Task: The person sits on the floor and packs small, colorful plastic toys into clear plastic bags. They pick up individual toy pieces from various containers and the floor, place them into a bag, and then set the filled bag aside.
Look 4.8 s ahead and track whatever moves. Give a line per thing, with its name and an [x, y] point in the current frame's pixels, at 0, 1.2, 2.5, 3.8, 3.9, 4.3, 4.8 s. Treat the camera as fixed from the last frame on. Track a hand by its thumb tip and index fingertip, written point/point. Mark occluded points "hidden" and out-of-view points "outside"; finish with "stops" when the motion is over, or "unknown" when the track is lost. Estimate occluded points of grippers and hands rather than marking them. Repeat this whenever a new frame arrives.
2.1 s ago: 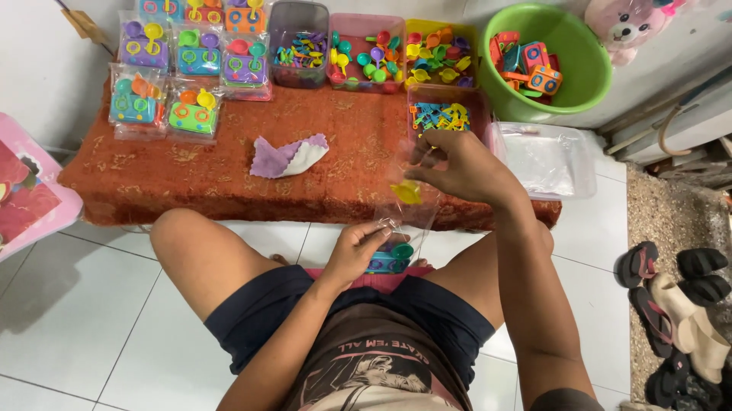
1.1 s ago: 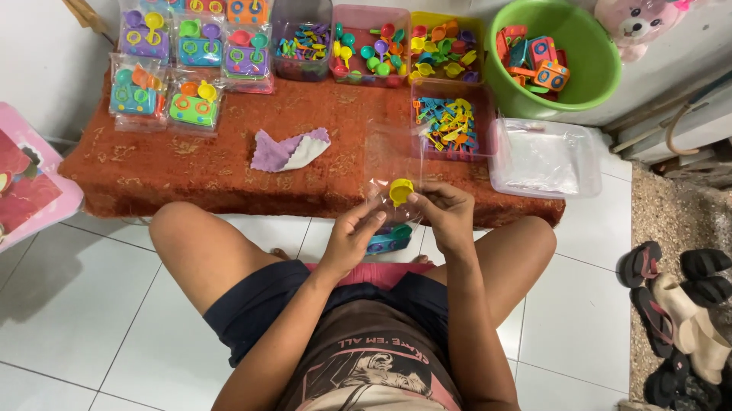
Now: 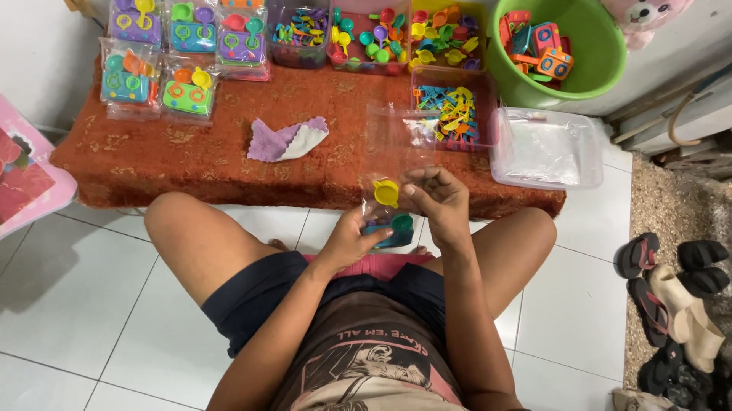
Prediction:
clear plastic bag with blue toy stove and teal cup: [392, 188] [406, 194] [389, 182] [379, 173] [374, 171] [367, 164] [369, 161]
yellow toy cup: [387, 192] [396, 203] [389, 217] [375, 206] [374, 204] [366, 201] [371, 195]
left hand: [397, 232]/[397, 201] [397, 234]/[400, 212] [395, 234]/[397, 212] [370, 192]/[377, 197] [362, 188]/[374, 198] [361, 180]/[367, 185] [371, 177]/[373, 177]
right hand: [403, 186]/[411, 178] [400, 194]/[413, 182] [389, 204]/[394, 187] [376, 222]/[385, 183] [377, 219]/[386, 182] [378, 222]/[387, 182] [384, 212]/[397, 179]

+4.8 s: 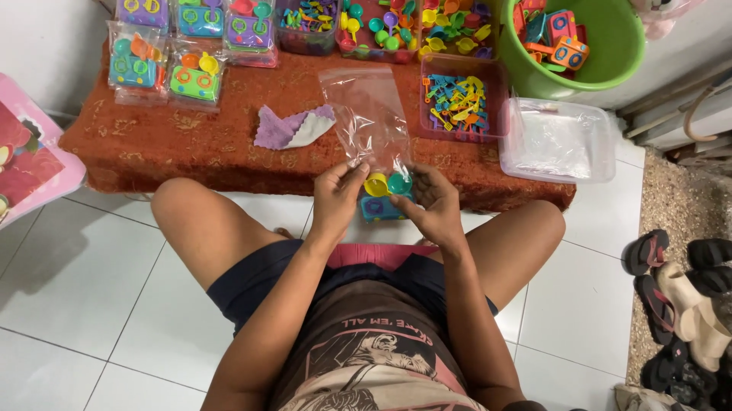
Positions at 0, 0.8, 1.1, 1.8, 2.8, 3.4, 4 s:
clear plastic bag with blue toy stove and teal cup: [375, 148] [377, 147] [389, 149] [383, 146] [387, 167] [388, 145] [343, 110]
yellow toy cup: [376, 184] [384, 182] [384, 187] [375, 183] [380, 171] [385, 144] [335, 104]
left hand: [377, 165]/[379, 164] [380, 172]/[380, 168] [377, 168]/[380, 170] [368, 165]/[370, 160] [364, 162]/[365, 158] [389, 164]/[380, 113] [339, 127]/[330, 121]
right hand: [389, 201]/[403, 168] [393, 194]/[406, 165] [414, 177]/[414, 171] [406, 174]/[412, 162] [410, 166]/[415, 160] [413, 126]/[420, 117] [363, 132]/[375, 104]

